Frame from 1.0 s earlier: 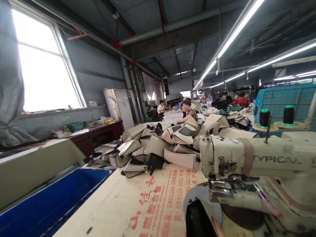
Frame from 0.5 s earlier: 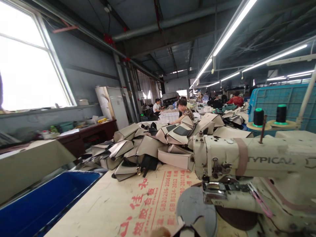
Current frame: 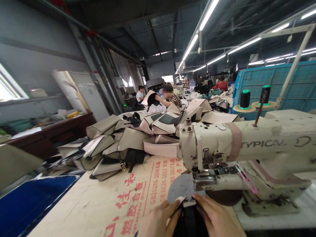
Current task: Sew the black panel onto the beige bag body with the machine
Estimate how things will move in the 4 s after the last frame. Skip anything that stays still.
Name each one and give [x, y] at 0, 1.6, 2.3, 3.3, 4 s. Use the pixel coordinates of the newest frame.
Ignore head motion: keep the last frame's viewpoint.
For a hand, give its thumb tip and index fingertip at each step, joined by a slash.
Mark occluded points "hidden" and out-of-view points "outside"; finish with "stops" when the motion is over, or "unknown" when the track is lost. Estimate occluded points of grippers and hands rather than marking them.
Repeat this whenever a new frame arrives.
beige bag with black panel and strap: [188, 221] [193, 218] [197, 218] [192, 227] [177, 232]
right hand: [202, 211]/[193, 197] [197, 205]/[199, 210] [197, 203]/[197, 199] [196, 199]/[195, 204] [197, 195]/[198, 204]

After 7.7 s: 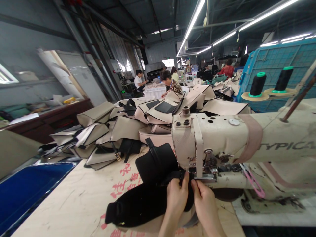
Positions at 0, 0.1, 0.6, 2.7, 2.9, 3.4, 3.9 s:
beige bag with black panel and strap: [152, 195] [152, 194] [152, 193] [153, 191] [151, 192] [150, 192] [154, 184]
left hand: [188, 173]/[186, 189] [188, 173]/[186, 188] [187, 171]/[185, 186] [187, 173]/[185, 187] [187, 172]/[185, 187] [187, 173]/[186, 186] [186, 168]/[184, 179]

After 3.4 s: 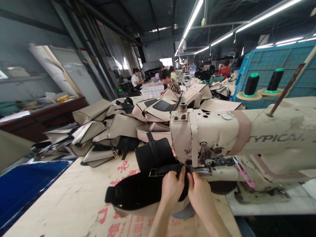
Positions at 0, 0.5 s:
beige bag with black panel and strap: [148, 186] [152, 179]
left hand: [184, 168]/[183, 181] [183, 163]/[181, 174]

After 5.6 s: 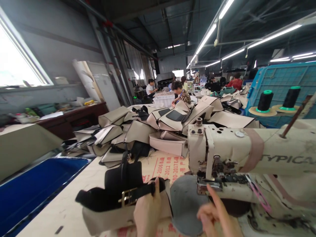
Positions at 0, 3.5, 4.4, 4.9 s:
beige bag with black panel and strap: [124, 201] outside [200, 233] [200, 232]
left hand: [157, 181]/[155, 188] [187, 227]/[198, 220] [192, 210]/[194, 203] [189, 215]/[204, 204]
right hand: [202, 207]/[209, 181] outside/[205, 216] [206, 213]/[202, 214] [207, 213]/[209, 222]

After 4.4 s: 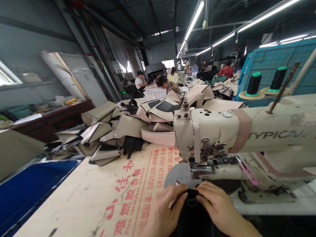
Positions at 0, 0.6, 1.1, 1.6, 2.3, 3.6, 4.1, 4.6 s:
beige bag with black panel and strap: [192, 217] [191, 216] [191, 216] [192, 216] [191, 227] [165, 190] [151, 207] [151, 204]
left hand: [183, 197]/[185, 190] [181, 202]/[195, 189] [184, 197]/[193, 194] [185, 196]/[194, 193] [176, 204]/[181, 193] unknown
right hand: [197, 197]/[193, 199] [198, 197]/[201, 205] [199, 196]/[192, 188] [198, 195]/[191, 195] [194, 191]/[192, 197] [192, 173]/[186, 174] [192, 176]/[189, 178] [191, 175]/[187, 173]

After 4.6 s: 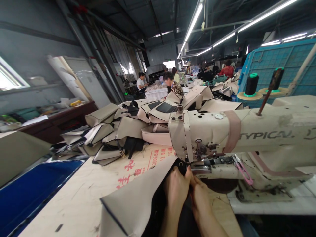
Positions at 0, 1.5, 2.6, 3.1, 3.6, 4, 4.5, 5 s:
beige bag with black panel and strap: [150, 203] [149, 196] [149, 200] [150, 201] [150, 203] [148, 201] [150, 200] [151, 199]
right hand: [188, 175]/[185, 174] [189, 172]/[186, 179] [188, 172]/[186, 180] unknown

